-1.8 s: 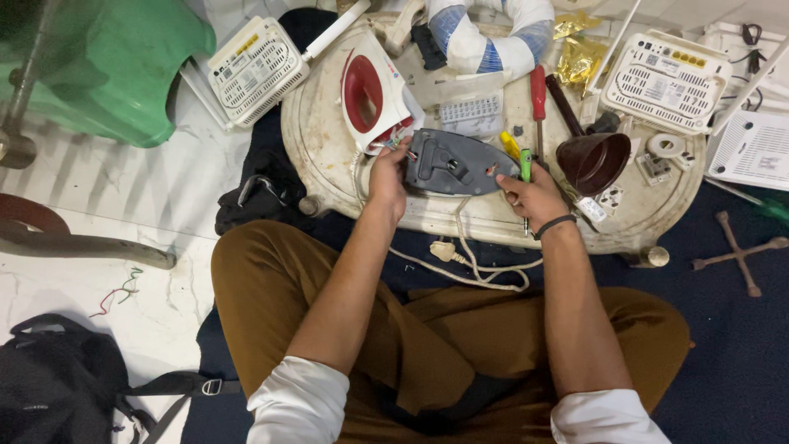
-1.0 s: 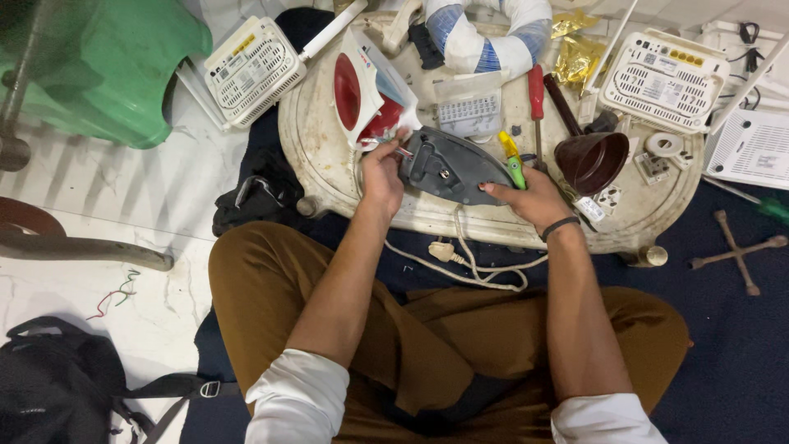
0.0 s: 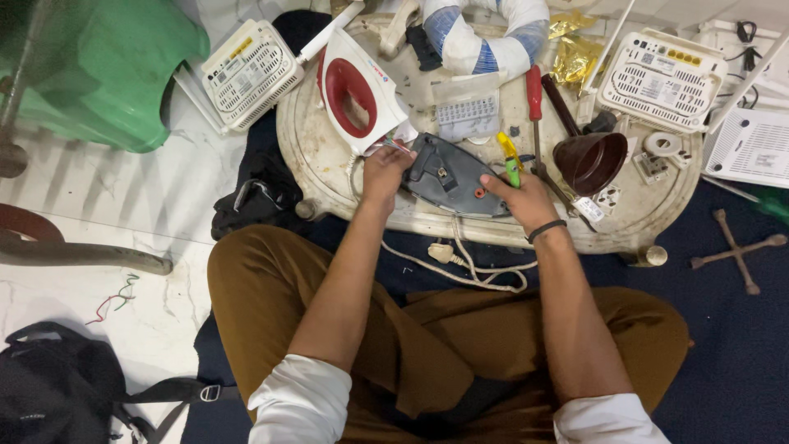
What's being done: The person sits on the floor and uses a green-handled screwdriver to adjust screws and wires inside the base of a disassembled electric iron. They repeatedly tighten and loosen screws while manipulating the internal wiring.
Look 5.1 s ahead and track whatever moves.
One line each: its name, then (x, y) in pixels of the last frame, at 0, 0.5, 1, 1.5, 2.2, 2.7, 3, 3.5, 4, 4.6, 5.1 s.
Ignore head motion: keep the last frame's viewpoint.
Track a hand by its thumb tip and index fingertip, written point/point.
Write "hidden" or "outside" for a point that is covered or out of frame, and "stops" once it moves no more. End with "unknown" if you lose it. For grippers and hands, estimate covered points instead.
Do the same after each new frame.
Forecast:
grey iron base: (451, 176) (453, 182) (451, 178) (450, 175) (452, 170) (455, 166) (456, 165) (457, 159) (455, 160) (457, 162) (457, 168)
green-handled screwdriver: (513, 174) (515, 173) (505, 181) (509, 173) (521, 167) stops
left hand: (412, 155)/(408, 143) (417, 154)/(424, 156) (412, 146)/(419, 146) (409, 144)/(416, 146) (422, 148)/(419, 142) (426, 140)/(420, 137) (437, 147)/(429, 140) (438, 153)/(423, 138) (438, 158)/(428, 142) (431, 148)/(427, 140) (427, 142)/(423, 144)
right hand: (484, 181)/(487, 193) (485, 183)/(493, 197) (482, 210)/(487, 185) (481, 199)/(483, 185) (486, 186)/(500, 159) (493, 171)/(511, 147) (492, 172)/(503, 149) (487, 180)/(498, 159) (485, 182)/(498, 160) (487, 183)/(497, 162) (486, 175)/(494, 162)

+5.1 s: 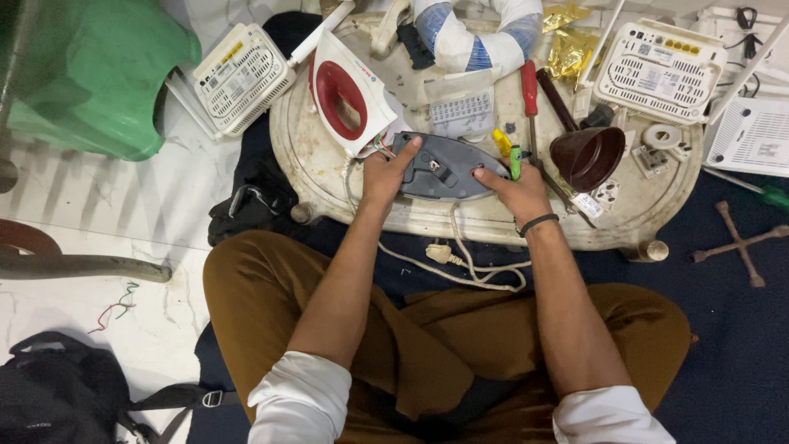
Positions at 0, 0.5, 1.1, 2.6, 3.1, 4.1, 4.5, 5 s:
grey iron base: (448, 168) (447, 169) (448, 172) (444, 176) (443, 175) (442, 188) (443, 185) (445, 178)
green-handled screwdriver: (515, 164) (520, 160) (522, 161) (503, 176) (499, 174) (497, 175) (498, 173) (501, 167)
left hand: (416, 143)/(413, 145) (412, 145)/(416, 152) (415, 147)/(420, 159) (414, 154)/(417, 152) (414, 154)/(419, 156) (409, 160)/(413, 166) (413, 160)/(414, 156) (416, 155)/(420, 157)
right hand: (477, 174)/(485, 160) (482, 166)/(482, 160) (485, 163)/(494, 158) (475, 191)/(499, 194) (474, 186)/(490, 184) (482, 181)/(491, 181) (483, 181)/(489, 176) (486, 174)/(493, 163)

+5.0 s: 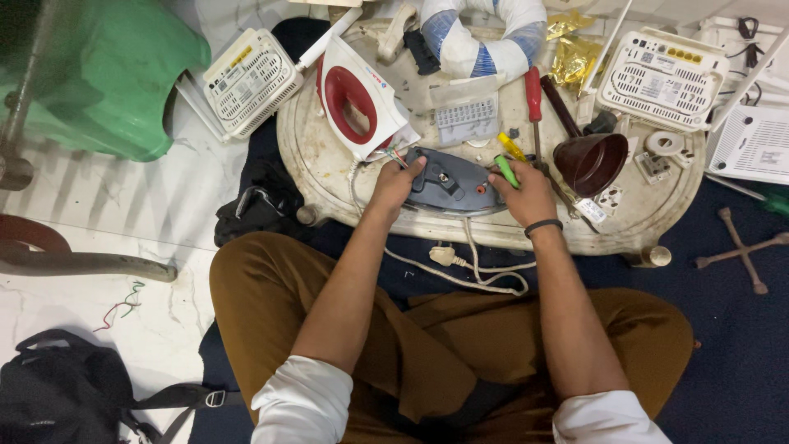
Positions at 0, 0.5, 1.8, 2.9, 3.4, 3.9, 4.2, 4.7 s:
grey iron base: (451, 183) (450, 182) (449, 179) (437, 168) (444, 178) stops
green-handled screwdriver: (507, 173) (504, 174) (507, 169) (497, 196) (507, 181) (502, 178) (489, 181) (476, 190)
white power cord with plug: (476, 266) (476, 266) (476, 266) (492, 260) (503, 252) (494, 257) stops
left hand: (423, 160)/(427, 162) (415, 173)/(415, 172) (420, 160)/(418, 153) (414, 163)/(410, 153) (426, 176)/(424, 172) (420, 183)/(398, 177) (409, 182)/(395, 178) (411, 184)/(396, 183)
right hand: (492, 179)/(498, 168) (488, 179)/(500, 166) (480, 189)/(487, 170) (487, 204)/(494, 202) (505, 191)/(508, 191) (491, 183)/(508, 186) (477, 186)/(483, 175) (460, 199)/(470, 173)

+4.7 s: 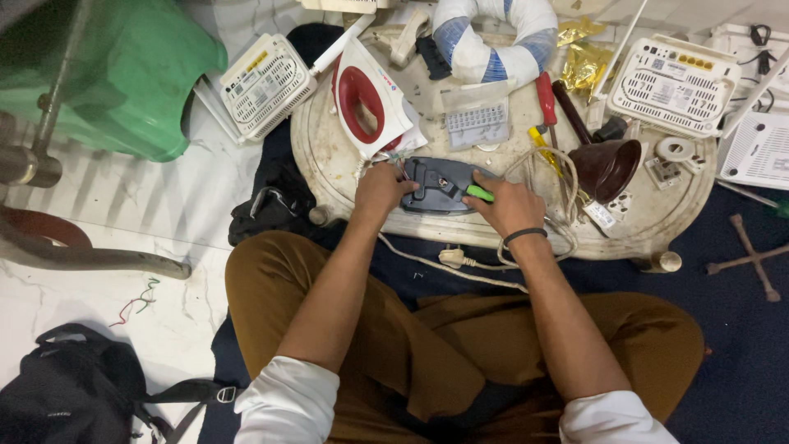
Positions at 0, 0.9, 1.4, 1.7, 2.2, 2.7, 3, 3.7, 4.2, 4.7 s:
green-handled screwdriver: (481, 194) (462, 203) stops
left hand: (417, 187)/(401, 186) (407, 180)/(396, 176) (407, 162)/(403, 168) (410, 164)/(408, 171) (405, 184)/(409, 172) (408, 190)/(409, 174) (406, 189)/(402, 173) (409, 189)/(403, 178) (410, 189)/(405, 178) (417, 188)/(423, 174)
right hand: (464, 202)/(475, 176) (447, 213)/(454, 171) (444, 217)/(459, 176) (446, 216)/(460, 174) (449, 218)/(461, 176) (450, 219)/(463, 175) (450, 217)/(465, 171) (448, 212)/(456, 177) stops

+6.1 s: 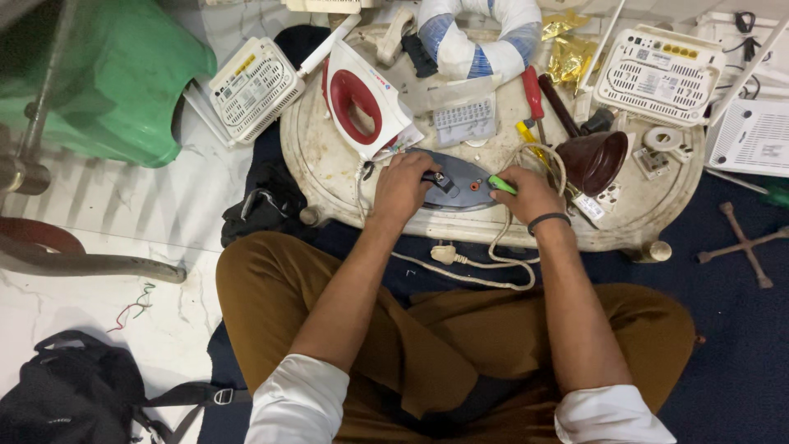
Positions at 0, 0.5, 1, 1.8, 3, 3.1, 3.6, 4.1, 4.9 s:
green-handled screwdriver: (503, 186) (505, 186) (506, 182) (457, 191) (443, 196) (443, 196) (448, 197) (453, 196) (455, 198)
left hand: (430, 187)/(436, 169) (425, 195)/(439, 166) (427, 197)/(439, 166) (403, 145)/(400, 153) (403, 189)/(393, 198) (404, 189)/(390, 194) (405, 190)/(397, 198) (408, 174)/(400, 178) (412, 178)/(402, 178)
right hand: (492, 195)/(499, 182) (494, 194)/(501, 181) (495, 195)/(504, 178) (448, 198)/(449, 173) (441, 202)/(430, 177) (441, 204)/(430, 177) (442, 206)/(443, 159) (438, 215)/(454, 166) (439, 218)/(454, 168)

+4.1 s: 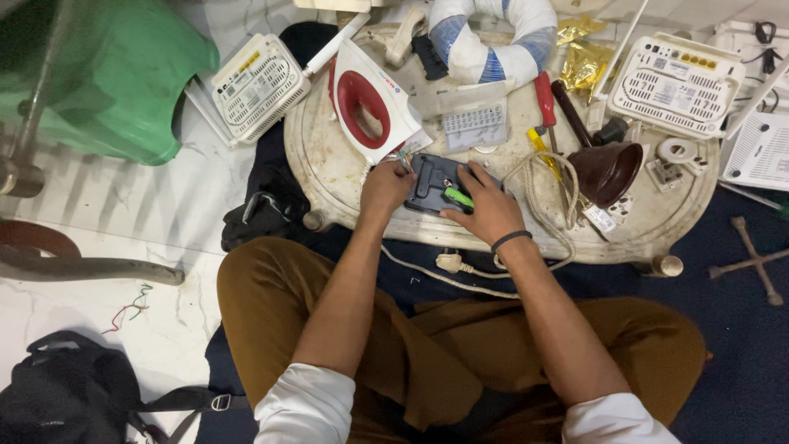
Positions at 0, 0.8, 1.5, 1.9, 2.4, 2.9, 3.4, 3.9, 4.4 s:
left hand: (414, 175)/(406, 178) (418, 179)/(407, 178) (421, 170)/(410, 170) (446, 142)/(448, 134) (436, 137)/(428, 112) (435, 137)/(429, 134) (439, 132)/(441, 130) (421, 191)/(423, 186) (414, 192)/(412, 185)

